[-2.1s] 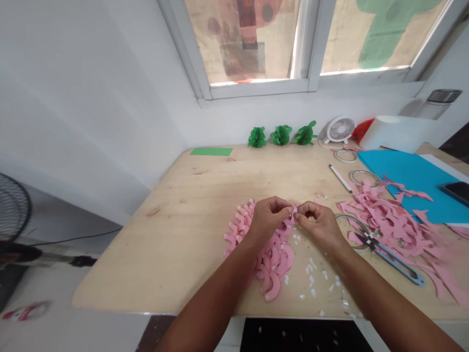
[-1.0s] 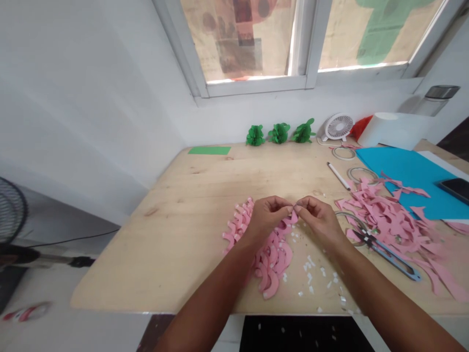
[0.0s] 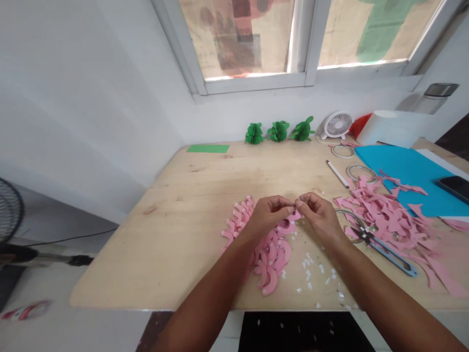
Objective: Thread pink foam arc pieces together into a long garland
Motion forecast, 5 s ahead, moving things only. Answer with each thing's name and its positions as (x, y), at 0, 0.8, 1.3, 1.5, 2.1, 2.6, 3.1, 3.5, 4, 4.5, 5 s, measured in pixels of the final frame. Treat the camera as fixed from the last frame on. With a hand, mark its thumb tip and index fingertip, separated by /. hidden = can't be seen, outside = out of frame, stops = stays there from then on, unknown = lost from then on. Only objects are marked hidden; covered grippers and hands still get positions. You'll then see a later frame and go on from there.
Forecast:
left hand: (297, 210)/(297, 210) (293, 212)/(294, 206) (292, 206)/(292, 203) (292, 206)/(290, 204) (294, 220)/(296, 210) (292, 215)/(293, 207) (290, 207)/(288, 199) (292, 211)/(289, 200) (294, 210)/(289, 202) (294, 212)/(290, 204) (294, 212)/(292, 207)

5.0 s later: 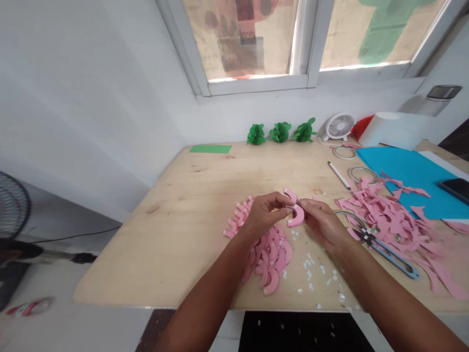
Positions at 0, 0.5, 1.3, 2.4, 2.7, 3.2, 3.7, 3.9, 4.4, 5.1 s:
pink wavy double-arc foam piece: (295, 206) (292, 205) (288, 202) (294, 194) (295, 193) (296, 194) (299, 193) (299, 190) stops
left hand: (295, 212)/(294, 207) (292, 210)/(293, 208) (293, 205)/(287, 207) (295, 211)/(292, 212) (295, 211)/(294, 210) (294, 211)/(291, 216) (292, 208)/(289, 210) (290, 209)/(292, 210) (290, 207)/(293, 209) (285, 207)/(291, 208)
right hand: (299, 203)/(297, 212) (292, 207)/(293, 211) (292, 209)/(288, 212) (296, 204)/(296, 210) (297, 203)/(296, 209) (298, 203)/(297, 209) (299, 200)/(298, 206) (300, 201)/(297, 205) stops

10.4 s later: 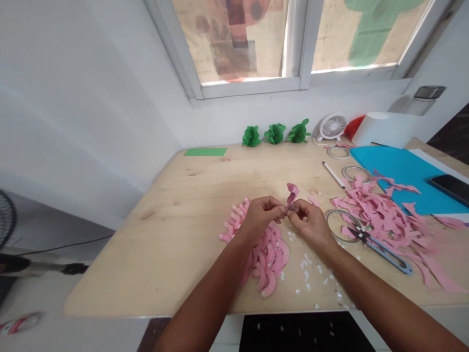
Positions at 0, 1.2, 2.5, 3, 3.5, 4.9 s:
right hand: (288, 213)/(292, 218) (292, 205)/(290, 201) (288, 212)/(288, 217) (289, 214)/(291, 220) (288, 216)/(293, 221) (289, 212)/(287, 214)

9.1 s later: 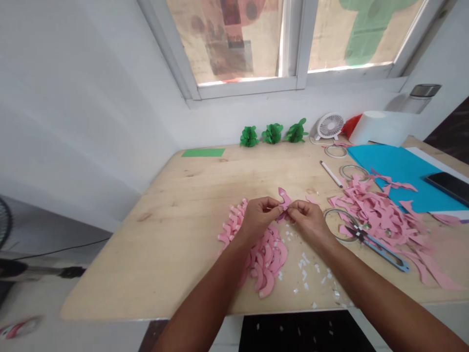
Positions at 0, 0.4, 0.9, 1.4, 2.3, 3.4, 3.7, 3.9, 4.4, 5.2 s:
pink wavy double-arc foam piece: (284, 202) (284, 202) (284, 202) (281, 205) (281, 214) (279, 211) (282, 211) stops
right hand: (287, 210)/(287, 217) (286, 208)/(285, 216) (286, 210)/(286, 216) (295, 206)/(292, 205) (284, 211)/(285, 213) (289, 210)/(286, 209) stops

